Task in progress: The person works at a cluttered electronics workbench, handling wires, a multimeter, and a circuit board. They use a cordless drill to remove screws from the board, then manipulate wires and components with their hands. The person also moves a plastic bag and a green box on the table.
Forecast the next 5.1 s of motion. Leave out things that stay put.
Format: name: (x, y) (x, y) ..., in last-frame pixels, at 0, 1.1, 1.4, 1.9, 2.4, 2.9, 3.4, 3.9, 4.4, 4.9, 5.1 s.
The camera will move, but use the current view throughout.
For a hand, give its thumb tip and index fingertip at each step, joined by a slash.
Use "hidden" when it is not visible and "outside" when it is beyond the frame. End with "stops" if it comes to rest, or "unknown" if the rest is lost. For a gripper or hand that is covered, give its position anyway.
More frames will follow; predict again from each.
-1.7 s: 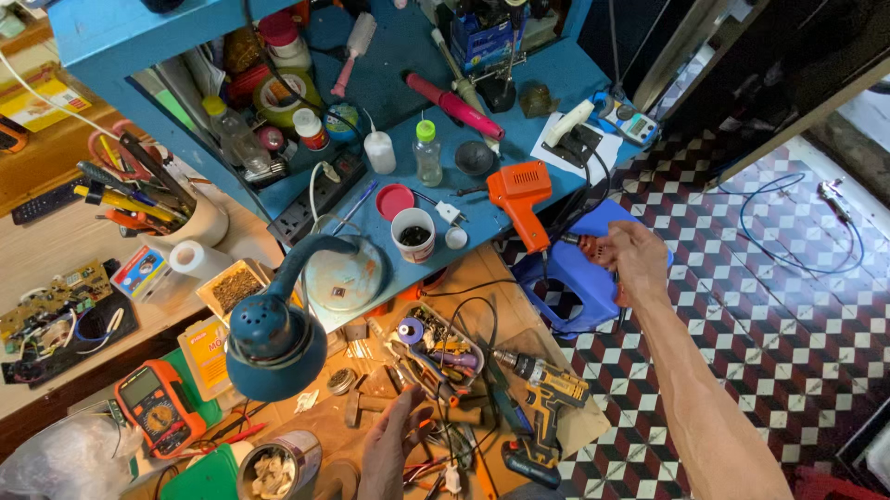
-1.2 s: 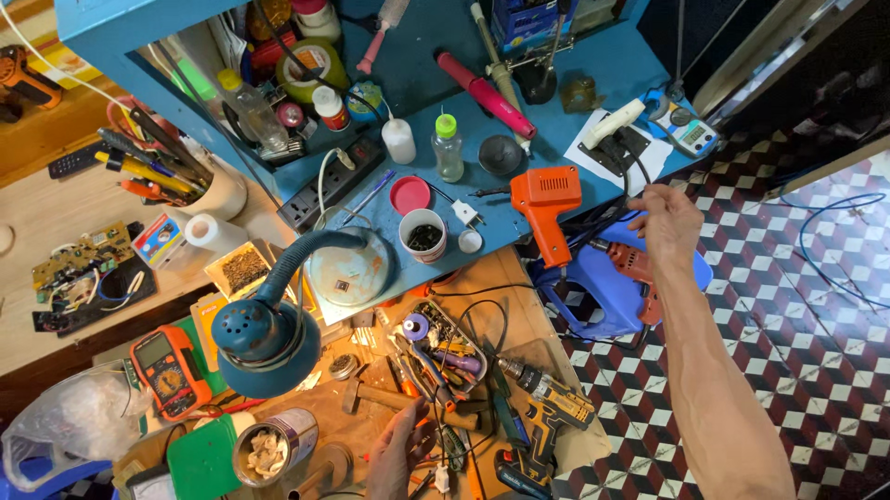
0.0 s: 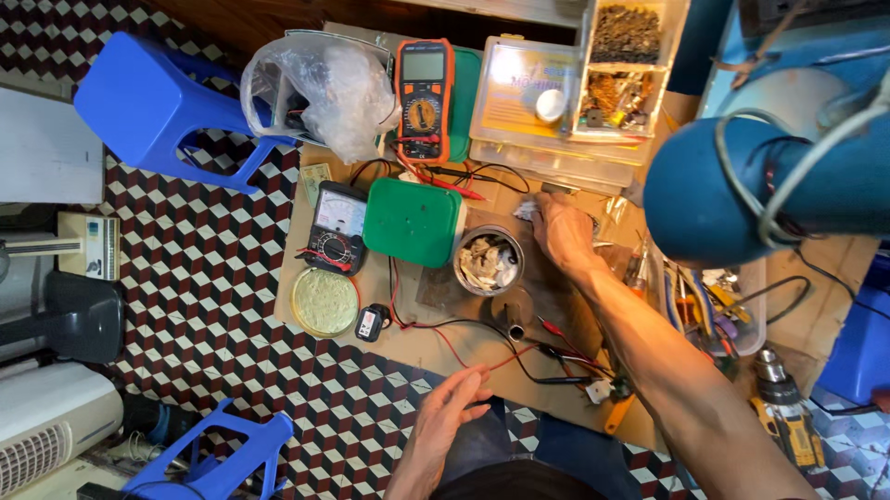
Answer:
crumpled white tissue: (527, 208) (693, 396) (715, 415) (676, 437) (652, 413) (693, 471) outside (831, 275) (832, 288) (829, 307) (781, 325)
left hand: (469, 373)/(483, 369) (686, 373)/(702, 356) (714, 380)/(713, 381) (670, 408)/(671, 393) (608, 395)/(660, 374) (671, 425)/(695, 451) unknown
right hand: (536, 212)/(534, 200) (770, 412)/(745, 384) (725, 437)/(723, 398) (704, 449)/(696, 406) (649, 429)/(660, 390) (689, 477)/(721, 424) outside (833, 268)/(839, 234) (840, 270)/(850, 242) (830, 287)/(821, 269) (782, 314)/(775, 295)

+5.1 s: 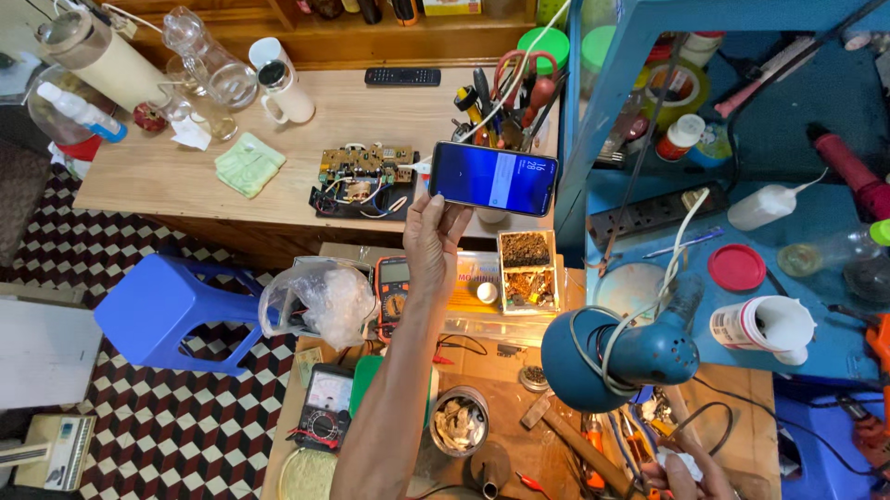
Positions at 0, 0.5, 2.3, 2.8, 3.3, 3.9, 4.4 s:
crumpled white tissue: (679, 464) (643, 474) (677, 482) outside (549, 478) outside (573, 498)
smartphone with charging cable: (494, 178) (503, 223) hidden hidden hidden hidden hidden
left hand: (438, 200)/(435, 194) (455, 237)/(454, 234) unknown
right hand: (675, 453)/(671, 435) (642, 473)/(647, 449) (673, 485)/(668, 464) (648, 493)/(641, 490) (559, 483)/(549, 461) outside outside

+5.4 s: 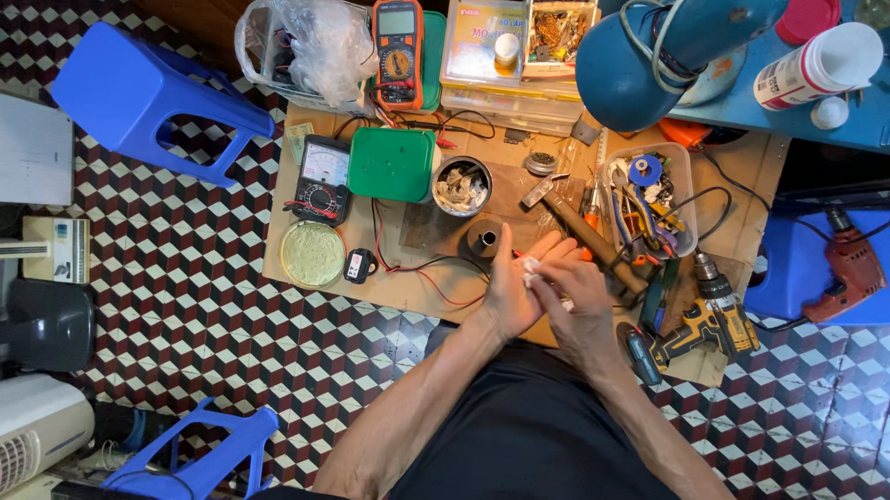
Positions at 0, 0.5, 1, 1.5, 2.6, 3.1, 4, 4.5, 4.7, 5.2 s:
crumpled white tissue: (531, 268) (559, 258) (365, 212) (419, 215) (442, 209) (506, 303) (569, 240) stops
black power cord with white plug: (723, 192) (723, 192) (723, 192) (723, 192) (723, 192) (723, 192) (752, 185) (783, 197) (783, 239) (763, 213)
left hand: (503, 228)/(563, 235) (550, 262)/(577, 258) (374, 221)/(377, 234) (414, 222)/(422, 206) (446, 222)/(439, 208) (511, 324)/(504, 296) (481, 313)/(464, 284) (574, 330)/(563, 296) (633, 345)/(632, 286) (671, 292)/(662, 279)
right hand: (552, 277)/(557, 261) (567, 261)/(563, 251) (645, 305)/(669, 279) (585, 369)/(608, 354) (569, 340)/(583, 325) (523, 307)/(494, 306) (613, 273)/(620, 268) (723, 282)/(704, 289) (675, 326)/(666, 315) (707, 344)/(711, 363)

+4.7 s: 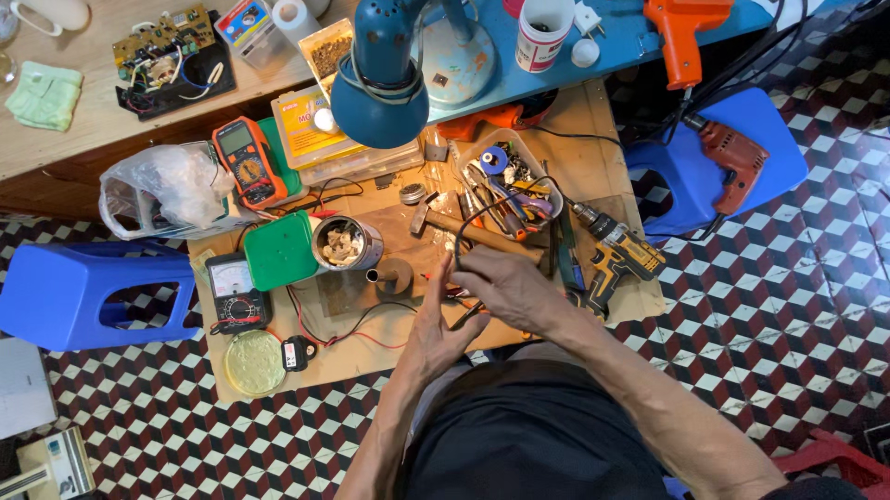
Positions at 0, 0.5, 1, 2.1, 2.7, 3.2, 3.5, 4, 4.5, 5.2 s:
black power cord with white plug: (535, 182) (530, 166) (545, 185) (282, 283) (323, 154) (365, 207) (329, 275) (65, 363) (139, 255) (262, 130)
yellow and black cordless drill: (617, 254) (621, 256) (653, 284) (605, 224) (588, 233) stops
left hand: (470, 315)/(446, 269) (454, 261)/(457, 253) (396, 260)/(405, 247) outside/(111, 484) (88, 424)/(137, 414) (401, 352)/(403, 332) (283, 335)/(301, 330) (61, 371)/(69, 360) (39, 320)/(61, 310) (200, 179)/(201, 161)
right hand: (460, 286)/(460, 280) (594, 285)/(613, 299) (627, 312)/(626, 320) (560, 250)/(574, 229) (595, 179)/(584, 194) (441, 319)/(432, 329) (301, 325)/(305, 317) (405, 295)/(410, 293) (374, 314)/(382, 314) (421, 327)/(426, 328)

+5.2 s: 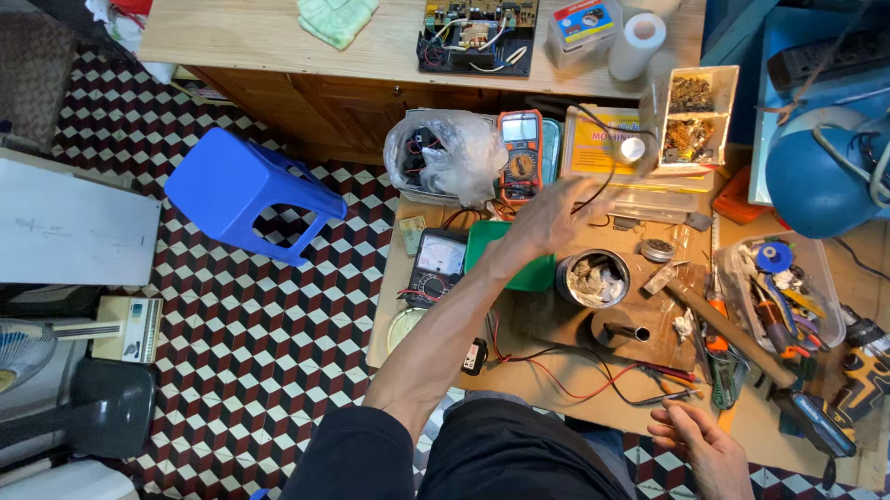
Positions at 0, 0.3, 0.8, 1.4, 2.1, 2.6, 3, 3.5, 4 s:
black power cord with white plug: (612, 146) (617, 123) stops
clear plastic bag of parts: (445, 156) (450, 156) (458, 150) (445, 154) (444, 154) (431, 139) (458, 230) (494, 234) (455, 157)
left hand: (598, 190)/(585, 166) (474, 186)/(433, 127) (425, 149)/(416, 145) (405, 136)/(411, 114) (432, 150)/(428, 152) (391, 117)/(405, 111) (417, 219)/(432, 211) (455, 224)/(444, 208) (425, 192)/(420, 158)
right hand: (681, 411)/(667, 407) (668, 413)/(655, 410) (653, 401)/(642, 396) (656, 387)/(642, 383) (609, 395)/(597, 390) (532, 272)/(537, 245) (503, 205)/(458, 209) (498, 227)/(502, 203) (462, 190)/(446, 150)

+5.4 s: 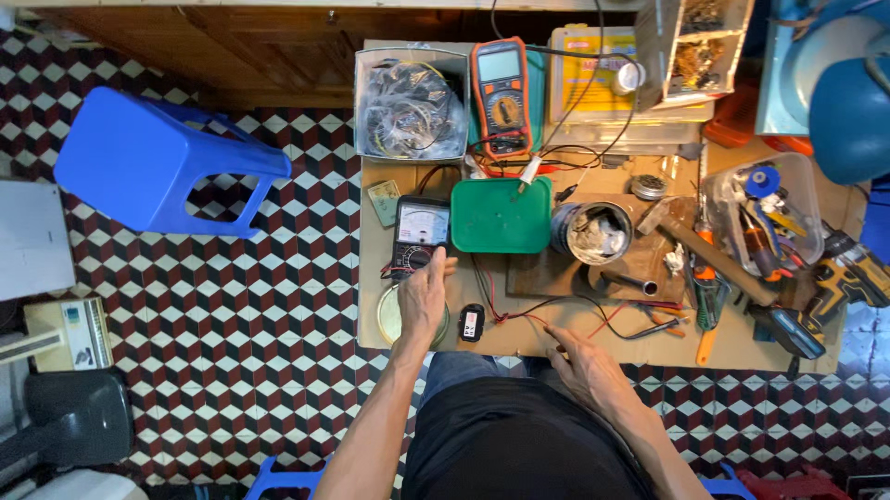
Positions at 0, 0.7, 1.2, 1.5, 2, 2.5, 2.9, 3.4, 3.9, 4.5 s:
metal tube with round base: (608, 279) (608, 279) (608, 279) (608, 279) (669, 298) (570, 365) (451, 366) (439, 347) (436, 334) (433, 322)
left hand: (442, 258)/(451, 258) (603, 321)/(598, 316) (490, 194)/(489, 188) (453, 46)/(450, 45) (619, 236)/(616, 215) (574, 388)/(545, 345) (458, 379)/(431, 381) (465, 370)/(439, 365) (410, 329)/(406, 325) (417, 303)/(416, 295)
right hand: (550, 350)/(549, 323) (658, 394)/(658, 366) (650, 357)/(642, 333) (668, 306)/(694, 274) (689, 311)/(697, 301) (586, 403)/(586, 382) (475, 398)/(468, 377) (450, 376)/(435, 362) (535, 369)/(518, 343) (538, 349)/(527, 325)

